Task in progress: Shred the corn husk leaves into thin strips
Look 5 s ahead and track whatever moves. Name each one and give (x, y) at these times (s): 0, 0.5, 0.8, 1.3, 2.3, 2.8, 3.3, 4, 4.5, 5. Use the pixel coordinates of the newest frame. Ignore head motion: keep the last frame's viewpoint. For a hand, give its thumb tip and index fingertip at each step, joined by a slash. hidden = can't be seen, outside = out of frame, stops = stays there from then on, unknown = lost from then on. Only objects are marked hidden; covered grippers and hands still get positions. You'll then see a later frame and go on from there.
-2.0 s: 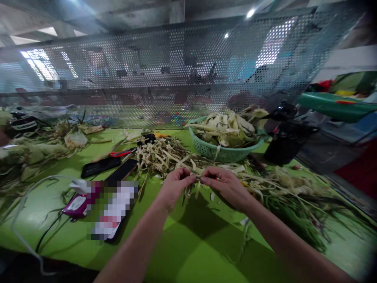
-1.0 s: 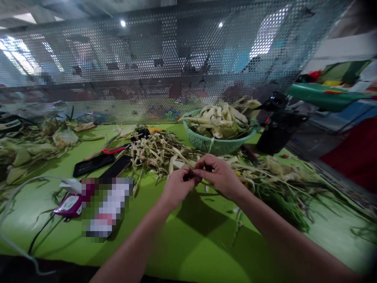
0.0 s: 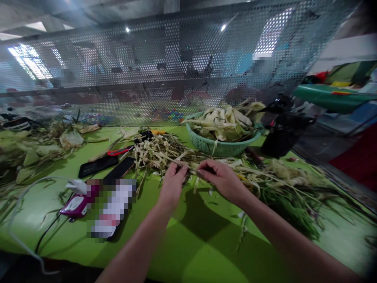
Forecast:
knotted bunch of corn husk strips: (193, 171) (194, 169) (196, 172) (197, 173) (197, 174) (192, 169) (193, 172) (186, 171) (187, 170) (184, 168)
left hand: (189, 165)/(189, 166) (192, 166)/(193, 163) (196, 170)/(197, 168) (194, 172)/(189, 176) (199, 176)/(197, 179) (193, 168)/(191, 167) (194, 170)/(190, 173) (188, 166)/(184, 169) (189, 165)/(185, 168) (185, 162)/(181, 164)
right hand: (199, 170)/(199, 173) (197, 171)/(198, 168) (198, 171)/(199, 172) (200, 169)/(203, 172) (203, 170)/(198, 172) (198, 169)/(197, 171) (197, 171)/(198, 175) (196, 187)/(184, 180) (190, 175)/(187, 178) (195, 177)/(192, 175)

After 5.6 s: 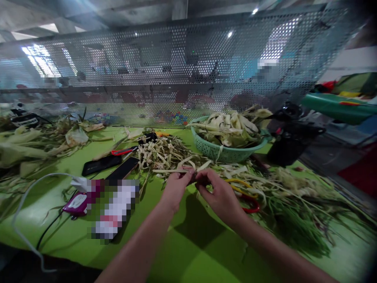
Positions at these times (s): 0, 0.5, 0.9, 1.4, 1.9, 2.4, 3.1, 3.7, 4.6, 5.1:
knotted bunch of corn husk strips: (194, 173) (193, 171) (201, 175) (205, 176) (206, 176) (207, 178) (200, 174) (185, 167) (193, 172) (194, 171)
left hand: (196, 170)/(196, 172) (192, 168)/(192, 170) (203, 176)/(199, 177) (207, 178)/(205, 178) (208, 179)/(208, 184) (211, 183)/(210, 185) (201, 173)/(199, 176) (186, 164)/(186, 168) (195, 173)/(195, 172) (195, 170)/(196, 174)
right hand: (198, 185)/(196, 181) (198, 180)/(199, 175) (206, 171)/(206, 172) (207, 172)/(205, 172) (208, 172)/(209, 173) (206, 172)/(206, 172) (207, 171)/(205, 173) (197, 187)/(200, 189) (207, 176)/(206, 175) (204, 178)/(199, 176)

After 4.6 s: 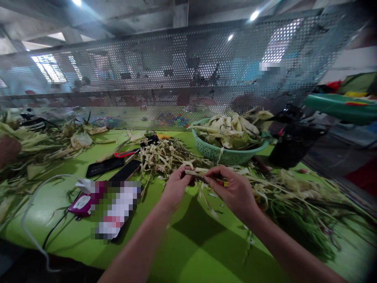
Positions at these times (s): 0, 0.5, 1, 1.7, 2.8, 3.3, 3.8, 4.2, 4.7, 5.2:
knotted bunch of corn husk strips: (193, 174) (195, 173) (199, 176) (195, 174) (200, 178) (199, 178) (198, 177) (197, 180) stops
left hand: (196, 174)/(196, 174) (195, 172)/(197, 176) (202, 177)/(203, 181) (196, 172)/(196, 175) (204, 179)/(205, 186) (203, 180)/(203, 187) (202, 182)/(196, 182) (199, 184)/(196, 181) (198, 187)/(198, 184) (201, 189)/(197, 189)
right hand: (207, 178)/(206, 177) (204, 180)/(199, 178) (204, 177)/(203, 177) (202, 173)/(197, 178) (206, 173)/(204, 177) (214, 166)/(207, 162) (203, 179)/(199, 177) (205, 180)/(206, 185) (206, 181)/(209, 188) (202, 183)/(199, 183)

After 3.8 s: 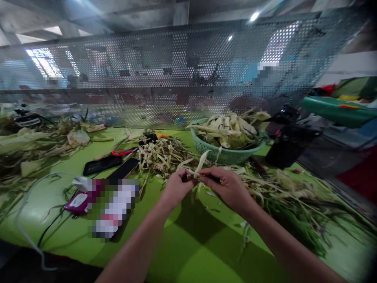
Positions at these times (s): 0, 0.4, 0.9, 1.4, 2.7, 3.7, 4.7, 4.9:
knotted bunch of corn husk strips: (196, 176) (196, 179) (196, 180) (194, 180) (178, 167) (192, 174) (204, 183) (198, 176)
left hand: (200, 181)/(194, 181) (198, 182)/(194, 180) (196, 186)/(196, 183) (199, 188)/(195, 188) (184, 163)/(180, 166) (193, 168)/(190, 175) (208, 184)/(202, 188) (199, 174)/(195, 182)
right hand: (202, 178)/(198, 176) (203, 179)/(204, 184) (204, 180)/(207, 186) (200, 182)/(197, 182) (191, 199)/(192, 202) (208, 168)/(212, 176) (206, 169)/(207, 174) (203, 173)/(204, 182)

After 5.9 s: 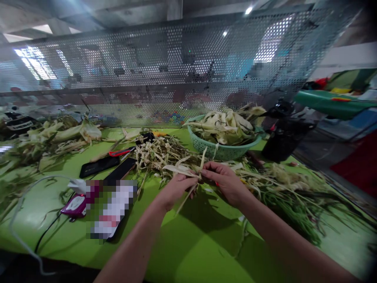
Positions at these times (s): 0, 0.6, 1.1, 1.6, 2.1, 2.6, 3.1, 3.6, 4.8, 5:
left hand: (201, 177)/(198, 184) (201, 182)/(201, 185) (208, 189)/(206, 191) (197, 172)/(197, 178) (200, 174)/(199, 186) (200, 175)/(200, 185) (200, 181)/(203, 175) (200, 176)/(201, 181) (201, 176)/(198, 182) (204, 178)/(201, 184)
right hand: (201, 170)/(202, 173) (199, 174)/(198, 170) (198, 177)/(198, 182) (201, 171)/(199, 170) (198, 173)/(197, 173) (201, 169)/(206, 173) (205, 167)/(210, 170) (203, 168)/(204, 163) (200, 170)/(202, 174) (202, 168)/(204, 175)

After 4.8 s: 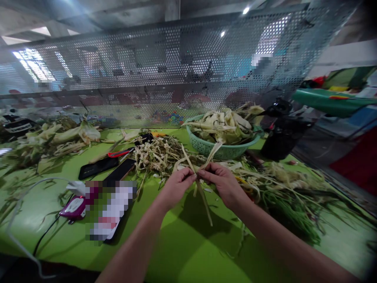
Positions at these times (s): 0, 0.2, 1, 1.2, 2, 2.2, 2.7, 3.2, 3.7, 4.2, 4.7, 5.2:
knotted bunch of corn husk strips: (197, 175) (198, 176) (192, 172) (191, 171) (184, 171) (185, 171) (190, 173) (192, 173) (188, 172) (197, 173) (192, 171) (194, 176)
left hand: (200, 176)/(197, 182) (202, 178)/(200, 184) (193, 170)/(189, 175) (192, 169)/(189, 173) (188, 168)/(186, 170) (191, 169)/(189, 171) (195, 172)/(196, 174) (196, 173)/(194, 173) (192, 172)/(190, 173) (201, 179)/(201, 183) (194, 174)/(198, 178) (194, 185)/(194, 190)
right hand: (199, 170)/(201, 174) (200, 168)/(202, 175) (194, 175)/(198, 177) (196, 172)/(197, 173) (194, 192)/(179, 189) (190, 193)/(179, 192) (198, 174)/(197, 174) (200, 170)/(200, 168) (196, 178)/(190, 177) (198, 171)/(200, 172) (199, 171)/(198, 169) (194, 176)/(198, 169)

